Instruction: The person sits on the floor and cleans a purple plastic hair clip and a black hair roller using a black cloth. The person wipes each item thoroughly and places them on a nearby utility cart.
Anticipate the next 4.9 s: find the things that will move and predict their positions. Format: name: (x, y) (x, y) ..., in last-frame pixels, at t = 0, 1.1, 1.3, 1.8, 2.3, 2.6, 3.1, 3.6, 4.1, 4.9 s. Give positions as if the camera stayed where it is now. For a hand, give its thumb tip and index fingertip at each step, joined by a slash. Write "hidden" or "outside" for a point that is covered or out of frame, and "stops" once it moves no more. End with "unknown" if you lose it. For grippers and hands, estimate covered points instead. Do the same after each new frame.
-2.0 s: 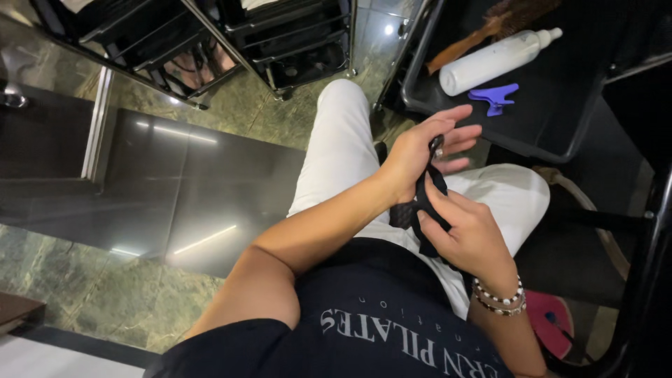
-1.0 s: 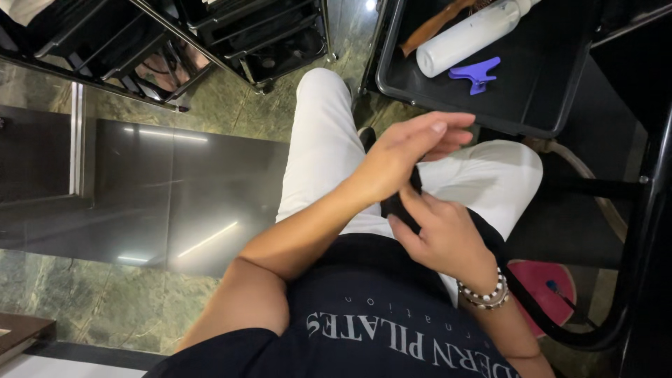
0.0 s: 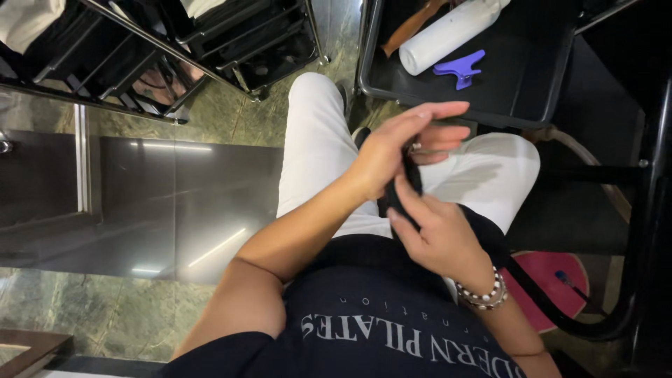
black cloth: (403, 195) (411, 185) (414, 178) (413, 176) (415, 171) (433, 180) (470, 138) (459, 157) (470, 155) (487, 237)
smooth black oval stone: (407, 160) (420, 145) (424, 148) (411, 133) (405, 143) (391, 113) (451, 134) (490, 177) (484, 168) (472, 151)
left hand: (428, 113)/(461, 104) (438, 113)/(477, 114) (440, 108)/(472, 92) (417, 97)/(452, 87) (409, 109)/(425, 128) (390, 70)/(391, 76) (430, 133)/(474, 121) (472, 177)/(491, 161) (443, 125)/(493, 103) (492, 147)/(509, 133)
right hand: (395, 216)/(394, 179) (399, 201)/(398, 154) (405, 192)/(405, 160) (398, 195)/(402, 157) (399, 187)/(406, 142) (418, 196)/(428, 165) (472, 146)/(497, 109) (511, 147)/(500, 146) (463, 175)/(494, 143) (466, 159)/(476, 139)

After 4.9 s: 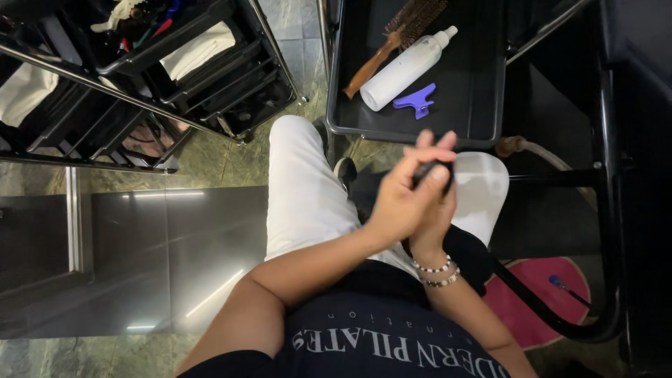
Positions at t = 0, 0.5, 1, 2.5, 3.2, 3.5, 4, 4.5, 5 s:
black cloth: (462, 250) (386, 200) (397, 195) (385, 190) (424, 191) (422, 215) (434, 208) (432, 198) (446, 194)
smooth black oval stone: (428, 174) (381, 167) (388, 162) (376, 169) (387, 149) (406, 155) (443, 166) (410, 87) (399, 121)
left hand: (444, 169)/(456, 156) (395, 144)/(419, 142) (398, 138)/(416, 135) (379, 144)/(416, 170) (371, 102)/(390, 129) (400, 135)/(424, 142) (450, 173)/(462, 146) (408, 95)/(415, 72) (411, 40)/(426, 21)
right hand: (432, 180)/(438, 161) (380, 218)/(372, 179) (387, 194)/(391, 175) (377, 211)/(363, 174) (406, 201)/(421, 170) (414, 151)/(417, 130) (488, 122)/(472, 136) (413, 110)/(423, 84) (449, 68)/(464, 38)

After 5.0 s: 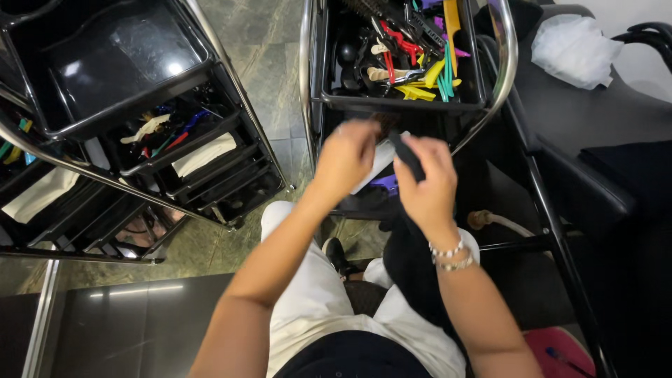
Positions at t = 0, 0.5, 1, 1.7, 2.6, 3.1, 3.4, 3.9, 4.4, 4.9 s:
black cloth: (412, 252) (411, 237) (408, 214) (409, 213) (395, 210) (430, 292) (400, 217) (405, 241) (367, 249) (405, 280)
smooth black oval stone: hidden hidden (384, 119) (366, 115) hidden hidden hidden (376, 248) (352, 236) (345, 237)
left hand: (371, 141)/(380, 129) (365, 91)/(364, 82) (393, 126)/(403, 98) (353, 114)/(358, 108) (357, 195)/(392, 162) (369, 201)/(411, 190) (399, 227)/(411, 216) (365, 215)/(375, 230) (351, 206)/(356, 202) (324, 223)/(377, 211)
right hand: (399, 159)/(405, 139) (373, 111)/(378, 84) (418, 129)/(425, 106) (400, 115)/(421, 88) (396, 212)/(413, 165) (386, 235)/(380, 199) (387, 209)/(394, 187) (372, 220)/(397, 232) (347, 270)/(354, 230) (349, 291)/(341, 259)

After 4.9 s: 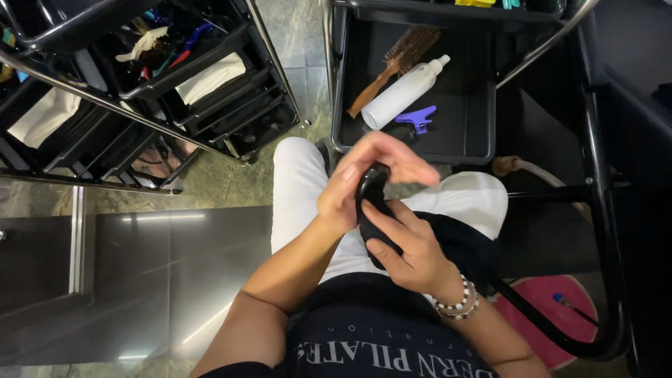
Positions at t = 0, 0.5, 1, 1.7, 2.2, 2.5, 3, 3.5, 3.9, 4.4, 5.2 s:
black cloth: (436, 233) (458, 240) (438, 228) (446, 232) (443, 231) (451, 233) (459, 235) (463, 238) (456, 235) (462, 238) (422, 206)
smooth black oval stone: (373, 183) (381, 173) (383, 177) (382, 180) (389, 186) (378, 175) (393, 207) (392, 183) (389, 194) (388, 191) (380, 172)
left hand: (349, 165)/(412, 154) (364, 135)/(403, 145) (382, 141)/(426, 162) (386, 144)/(424, 162) (393, 149)/(439, 167) (378, 136)/(411, 156) (419, 176)/(445, 174) (421, 169)/(438, 167) (404, 159)/(447, 175) (396, 153)/(422, 174) (370, 136)/(358, 132)
right hand: (371, 240)/(364, 206) (383, 200)/(373, 171) (379, 221)/(369, 196) (375, 229)/(363, 204) (378, 239)/(365, 212) (382, 231)/(380, 192) (380, 223)/(376, 204) (376, 228)/(385, 204) (382, 245)/(373, 219) (382, 222)/(386, 181) (414, 212)/(447, 165)

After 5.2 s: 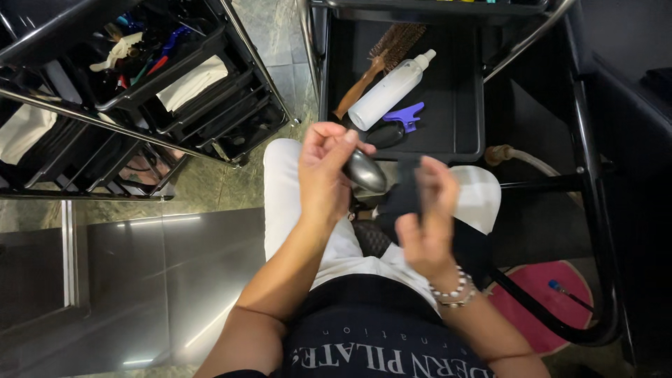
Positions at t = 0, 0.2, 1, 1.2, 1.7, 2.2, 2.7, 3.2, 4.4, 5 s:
black cloth: (407, 205) (404, 199) (413, 195) (423, 192) (428, 207) (414, 201) (424, 205) (447, 213) (440, 193) (425, 204)
smooth black oval stone: (364, 171) (363, 158) hidden hidden hidden hidden (425, 181) (439, 210) (432, 191) (425, 176)
left hand: (352, 135)/(340, 130) (371, 148)/(375, 134) (393, 180)/(411, 156) (400, 188)/(424, 164) (418, 214)/(438, 193) (386, 193)/(414, 150) (388, 227)/(425, 142) (396, 246)/(448, 173) (388, 243)/(440, 143) (375, 218)/(428, 141)
right hand: (399, 212)/(431, 162) (366, 205)/(378, 171) (408, 188)/(415, 148) (436, 170)/(426, 132) (442, 169)/(427, 185) (405, 214)/(424, 172) (422, 224)/(449, 171) (463, 231)/(469, 177) (463, 214)/(460, 156) (422, 232)/(444, 182)

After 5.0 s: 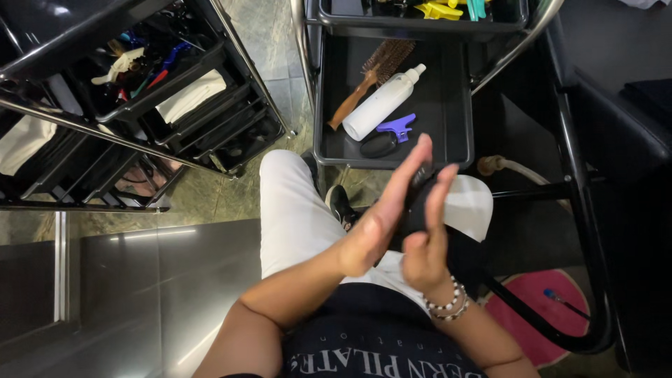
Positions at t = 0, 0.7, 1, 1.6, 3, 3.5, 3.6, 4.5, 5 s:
black cloth: (420, 210) (408, 204) (415, 197) (426, 218) (454, 249) (424, 211) (422, 212) (450, 239) (434, 243)
smooth black oval stone: (419, 181) (427, 197) (430, 203) (441, 191) (406, 178) (390, 175) (394, 185) (395, 188) (360, 203)
left hand: (373, 220)/(422, 149) (397, 217)/(424, 149) (406, 245)/(434, 175) (404, 247)/(440, 162) (421, 213)/(399, 136) (375, 165)/(380, 145) (380, 169)/(395, 143) (402, 192)/(424, 185) (372, 173)/(399, 160)
right hand: (418, 237)/(439, 189) (409, 223)/(414, 175) (464, 192)/(433, 155) (416, 238)/(423, 199) (401, 216)/(425, 169) (441, 193)/(449, 180) (439, 197)/(443, 178) (384, 225)/(384, 193) (361, 246)/(358, 218)

